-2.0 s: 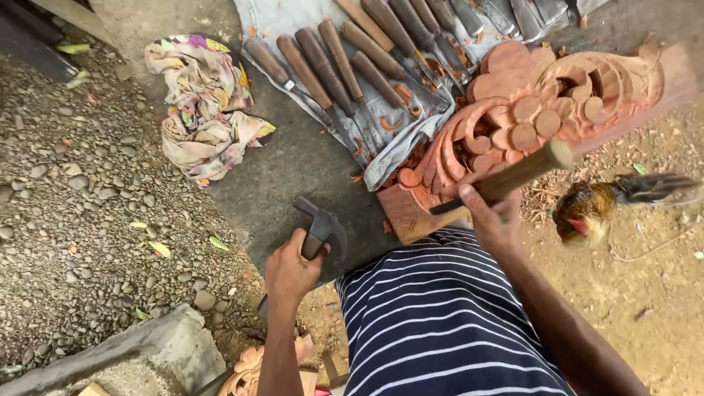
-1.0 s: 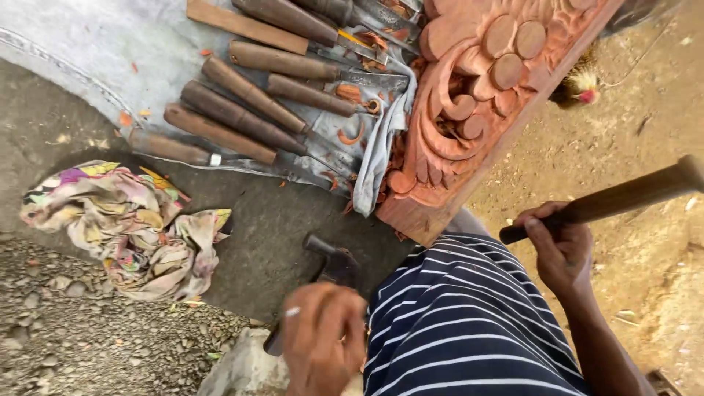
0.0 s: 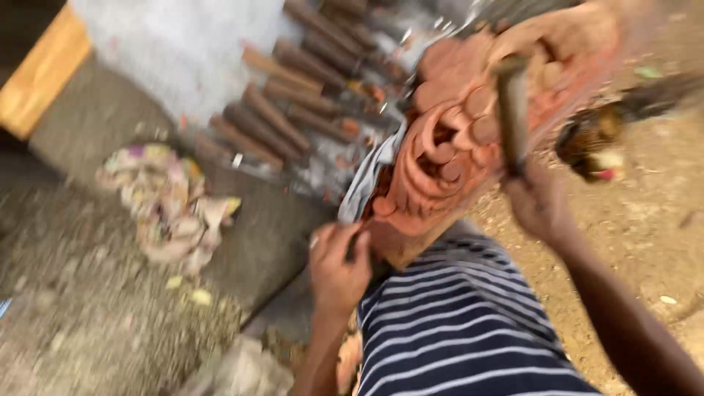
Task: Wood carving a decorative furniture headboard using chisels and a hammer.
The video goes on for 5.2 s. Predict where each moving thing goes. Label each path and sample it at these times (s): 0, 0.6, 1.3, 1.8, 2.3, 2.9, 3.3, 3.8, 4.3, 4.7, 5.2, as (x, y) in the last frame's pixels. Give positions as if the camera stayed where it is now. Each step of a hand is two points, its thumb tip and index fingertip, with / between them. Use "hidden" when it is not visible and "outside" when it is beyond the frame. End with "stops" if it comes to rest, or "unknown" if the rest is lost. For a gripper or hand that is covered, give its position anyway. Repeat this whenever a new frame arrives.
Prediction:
claw hammer: (299, 288) (299, 288) (326, 269) (323, 288) (330, 282) (323, 275) (332, 265) (393, 253) (491, 261) (505, 258) (355, 281)
chisel with dark wooden handle: (513, 121) (521, 63) outside (375, 9) hidden hidden hidden hidden hidden hidden hidden
wide chisel with long brown handle: hidden hidden outside (393, 4) (436, 82) (496, 189) (483, 201) (504, 189) (505, 161) (507, 134) (508, 92)
left hand: (365, 235)/(359, 226) (374, 208)/(375, 210) (329, 252)/(312, 252) (328, 268)/(310, 268) (333, 263)/(316, 262) (322, 290)/(306, 269) (336, 282)/(320, 265) (391, 302)/(370, 252) (497, 297)/(540, 257) (471, 268)/(535, 247) (380, 312)/(353, 280)
right hand: (509, 180)/(503, 173) (529, 106)/(517, 110) (406, 22)/(415, 6) (401, 50)/(399, 37) unknown

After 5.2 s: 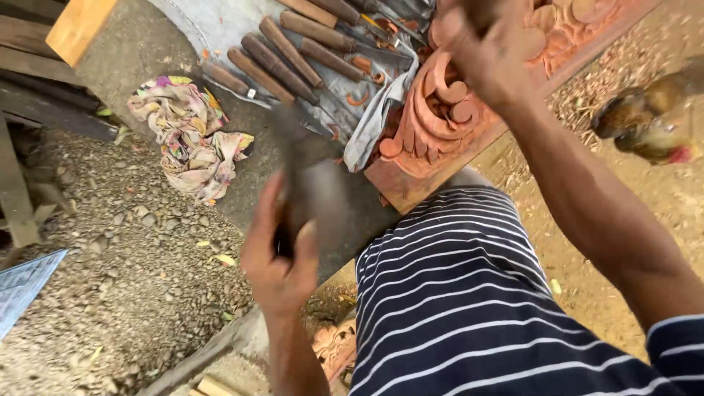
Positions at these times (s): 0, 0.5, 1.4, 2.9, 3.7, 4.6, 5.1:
claw hammer: (303, 204) (271, 308) (301, 294) (305, 247) (308, 261) (320, 224) (372, 204)
wide chisel with long brown handle: (480, 13) (360, 202) (366, 192) (357, 177) (483, 154) (464, 150) (459, 164)
left hand: (314, 226)/(287, 189) (302, 288)/(290, 288) (330, 259)/(322, 265) (325, 251)/(319, 254) (331, 252)/(321, 254) (344, 237)/(336, 221) (391, 209)/(376, 176)
right hand: (453, 27)/(448, 51) (348, 246)/(357, 212) (351, 225)/(361, 201) (339, 199)/(356, 186) (485, 147)/(459, 169) (419, 157)/(432, 146) (433, 166)/(444, 149)

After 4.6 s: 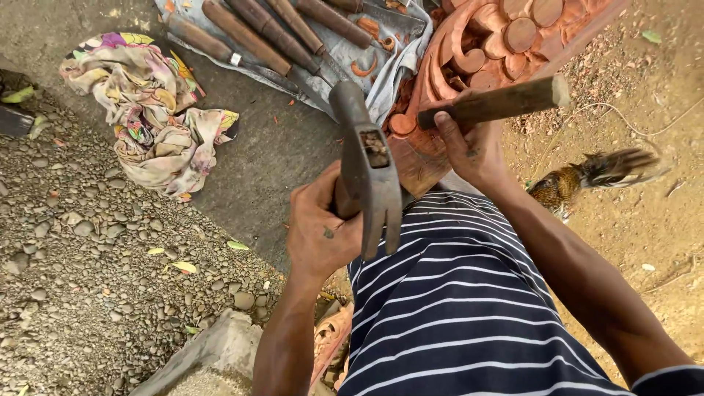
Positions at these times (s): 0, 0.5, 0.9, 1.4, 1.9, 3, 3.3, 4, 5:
claw hammer: (361, 176) (519, 107) (512, 100) (405, 126) (436, 113) (330, 235) (329, 255) stops
carved wooden headboard panel: (520, 35) (520, 35) (520, 35) (520, 35) (520, 35) (520, 35) (497, 38) (485, 46) (495, 43)
wide chisel with long brown handle: (493, 105) (486, 122) (480, 135) (474, 150) hidden (554, 72) (554, 24) outside outside
left hand: (386, 194)/(373, 175) (497, 135)/(497, 82) (458, 99)/(458, 87) (403, 160)/(386, 133) (426, 139)/(407, 125) (344, 236)/(318, 243) (428, 144)/(402, 128) (434, 126)/(409, 127) (484, 175)/(462, 160)
right hand: (441, 114)/(454, 102) (443, 130)/(455, 111) (443, 161)/(450, 140) (421, 181)/(425, 167) (431, 135)/(437, 109) (525, 106)/(522, 98) (546, 32)/(546, 23) outside outside

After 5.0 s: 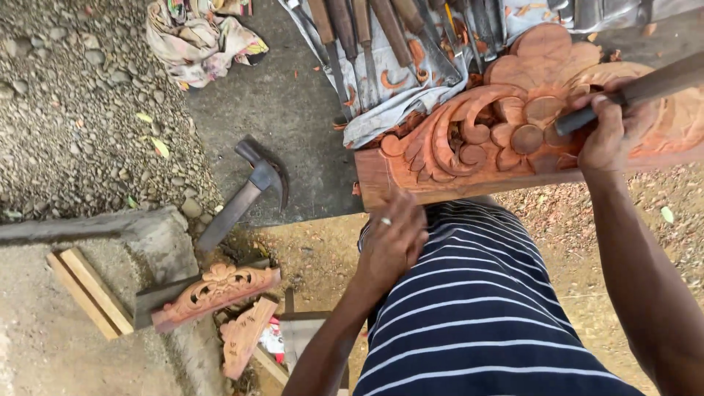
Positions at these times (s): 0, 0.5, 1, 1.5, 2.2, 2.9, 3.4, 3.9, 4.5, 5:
claw hammer: (249, 192) (249, 192) (249, 192) (249, 192) (249, 192) (273, 209) (291, 205) (248, 206) stops
carved wooden headboard panel: (528, 139) (518, 138) (502, 136) (516, 138) stops
wide chisel with long brown handle: (632, 93) (606, 102) (615, 78) (611, 64) outside stops
wide gouge with tan wooden handle: hidden hidden hidden outside outside outside outside (393, 176) (342, 238) (333, 226)
left hand: (425, 235)/(418, 210) (419, 388)/(419, 389) (465, 212)/(461, 167) (513, 242)/(509, 228) (331, 243)/(315, 231) (290, 222)/(262, 220) (287, 206)/(295, 206) (369, 202)/(348, 163) (389, 222)/(386, 217) (399, 216)/(401, 213)
right hand: (601, 101)/(609, 93) (593, 98)/(606, 84) (569, 91)/(577, 80) (546, 103)/(548, 89) outside outside outside (439, 174)/(413, 154) (377, 246)/(338, 198) (354, 211)/(353, 208)

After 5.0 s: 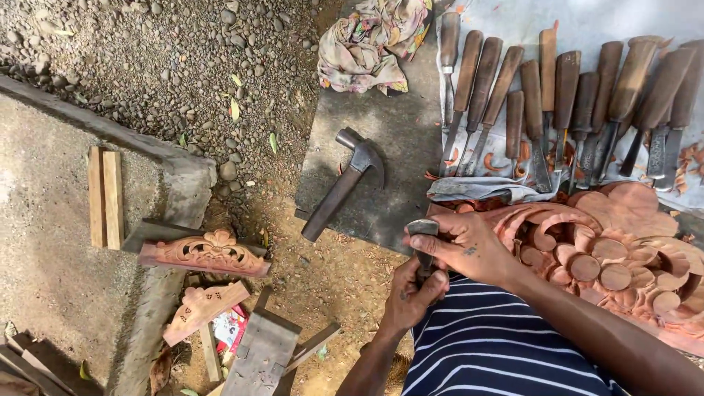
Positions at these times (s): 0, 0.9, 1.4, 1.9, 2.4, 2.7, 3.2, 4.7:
wide gouge with tan wooden handle: (424, 247) (420, 264) (407, 270) (407, 269) (422, 268) (426, 267) (443, 290) (447, 279)
left hand: (444, 273)/(443, 271) (437, 262)/(438, 249) (421, 261)/(419, 251) (429, 263)/(427, 252) (443, 269)/(448, 268) (444, 265)/(446, 262) (465, 290)/(472, 286) (475, 280)/(483, 278)
right hand: (415, 244)/(409, 241) (422, 252)/(412, 246) (426, 277)/(413, 265) (425, 266)/(415, 254) (437, 251)/(436, 243) (460, 253)/(444, 240) (488, 268)/(464, 279) (508, 264)/(475, 255)

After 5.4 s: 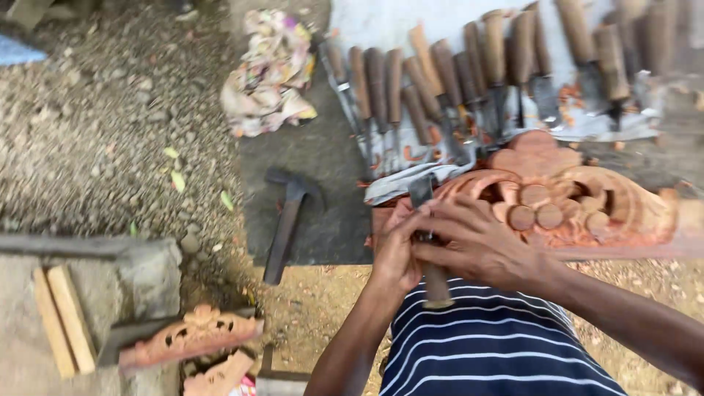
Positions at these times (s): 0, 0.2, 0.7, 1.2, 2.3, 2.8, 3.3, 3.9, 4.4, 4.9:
claw hammer: (289, 215) (289, 215) (289, 215) (289, 215) (490, 349) (544, 310) (511, 373) (541, 186) (549, 212) (550, 242)
wide gouge with tan wooden handle: (429, 242) (480, 223) (581, 171) (586, 178) (526, 217) (507, 162) (502, 162) (515, 155) (496, 163) (508, 159)
left hand: (418, 207)/(424, 199) (371, 202)/(380, 213) unknown
right hand: (448, 264)/(417, 247) (478, 238)/(474, 207) (584, 175)/(577, 170) (577, 184)/(579, 187) (531, 227)/(524, 238) (510, 168)/(507, 179) (495, 155)/(501, 171) (515, 145)/(501, 159) (493, 160)/(492, 170) (508, 154)/(504, 169)

